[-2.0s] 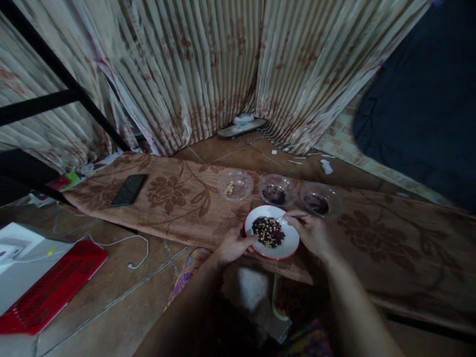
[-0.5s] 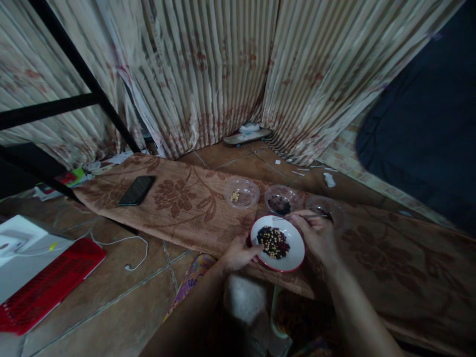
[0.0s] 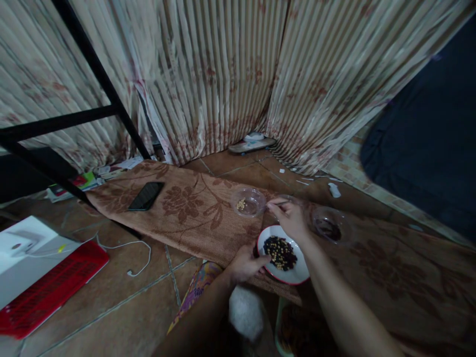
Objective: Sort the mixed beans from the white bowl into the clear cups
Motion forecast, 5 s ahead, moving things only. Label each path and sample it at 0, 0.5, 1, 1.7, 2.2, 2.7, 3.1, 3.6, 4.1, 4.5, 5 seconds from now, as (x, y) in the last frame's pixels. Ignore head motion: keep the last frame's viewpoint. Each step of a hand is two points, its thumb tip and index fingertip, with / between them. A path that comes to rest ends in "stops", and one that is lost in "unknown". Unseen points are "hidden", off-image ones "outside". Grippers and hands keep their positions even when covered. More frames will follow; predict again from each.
metal tweezers: (273, 203) (307, 237) (306, 237) (303, 237) (302, 236) (302, 237) (304, 236) (317, 230) (317, 221) (308, 236) (301, 238)
right hand: (270, 204)/(267, 207) (300, 237)/(295, 239) (299, 238)/(294, 240) (296, 238)/(291, 240) (295, 237)/(290, 240) (294, 238)/(290, 241) (298, 236)/(293, 238) (313, 226)/(308, 228) (315, 216)/(311, 219) (302, 237)/(297, 239) (294, 239)/(288, 241)

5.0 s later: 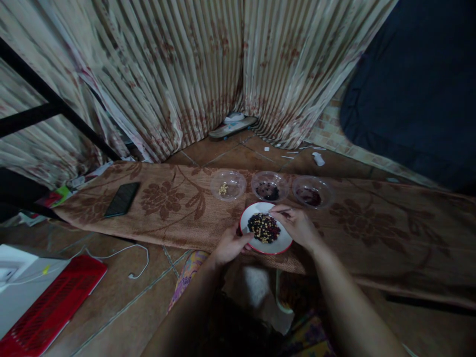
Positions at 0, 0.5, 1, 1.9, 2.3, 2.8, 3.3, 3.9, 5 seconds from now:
metal tweezers: (279, 211) (276, 211) (277, 211) (277, 211) (285, 206) (293, 191) (288, 210) (288, 213) (285, 214)
right hand: (272, 213)/(268, 216) (270, 215)/(267, 218) (271, 214)/(268, 216) (271, 215)/(267, 218) (280, 207)/(276, 208) (288, 191)/(284, 193) (285, 208)/(282, 211) (282, 216)/(280, 219) (278, 217)/(277, 221)

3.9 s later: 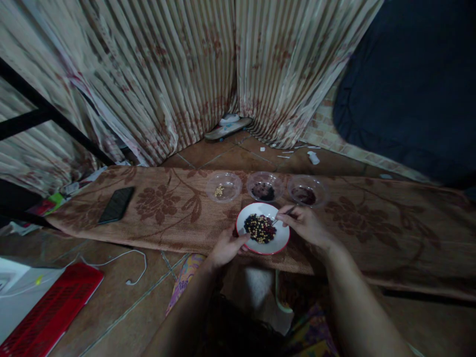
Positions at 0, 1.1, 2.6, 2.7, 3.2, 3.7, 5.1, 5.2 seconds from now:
metal tweezers: (283, 213) (281, 214) (281, 212) (282, 210) (290, 189) (289, 211) (286, 216) (286, 217)
right hand: (277, 216)/(276, 219) (274, 218)/(273, 221) (275, 215)/(273, 218) (278, 211)/(276, 214) (286, 187)/(284, 190) (288, 208)/(287, 215) (281, 217)/(281, 222) (282, 216)/(282, 220)

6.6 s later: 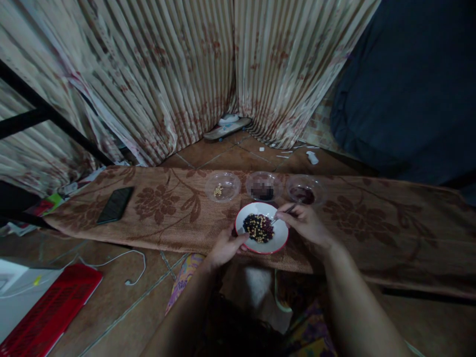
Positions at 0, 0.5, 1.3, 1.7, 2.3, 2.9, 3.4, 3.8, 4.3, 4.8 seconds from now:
metal tweezers: (283, 212) (281, 216) (287, 205) (291, 196) (288, 192) (282, 215) (281, 216) (282, 213) (289, 201) (287, 188)
right hand: (277, 216)/(276, 219) (274, 221)/(272, 223) (285, 204)/(283, 210) (291, 194)/(289, 201) (283, 189)/(281, 194) (275, 219)/(275, 223) (274, 220)/(274, 223) (277, 217)/(276, 220) (288, 198)/(287, 204) (283, 185)/(282, 190)

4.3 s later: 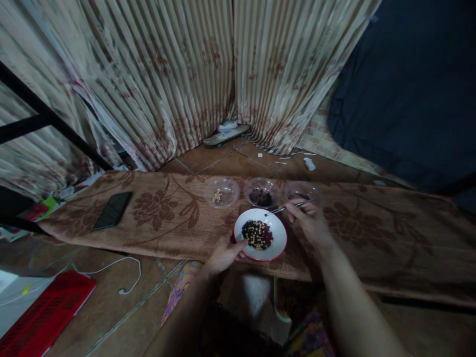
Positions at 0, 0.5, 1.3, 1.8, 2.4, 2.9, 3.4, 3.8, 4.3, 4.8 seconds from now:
metal tweezers: (287, 207) (285, 195) (281, 221) (279, 223) (278, 222) (287, 200) (288, 198) (284, 219) (279, 223) (279, 225)
right hand: (287, 204)/(285, 211) (281, 191)/(281, 196) (273, 226)/(272, 229) (271, 229)/(270, 232) (271, 229)/(270, 231) (289, 196)/(288, 201) (286, 194)/(285, 198) (274, 225)/(273, 230) (270, 230)/(269, 233) (270, 232)/(268, 234)

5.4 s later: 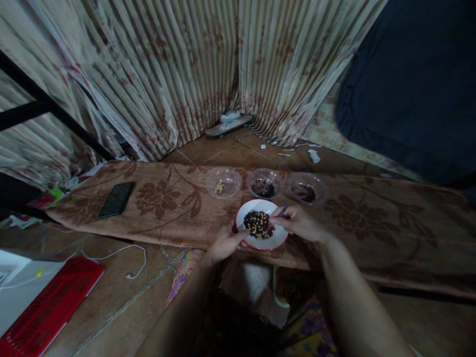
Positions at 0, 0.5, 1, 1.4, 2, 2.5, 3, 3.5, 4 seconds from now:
metal tweezers: (279, 215) (276, 216) (288, 200) (294, 183) (283, 204) (279, 207) stops
right hand: (269, 221)/(269, 225) (266, 222)/(269, 227) (287, 197)/(286, 202) (289, 179)/(288, 185) (276, 208)/(273, 212) (271, 210)/(268, 214) (270, 211)/(268, 215) stops

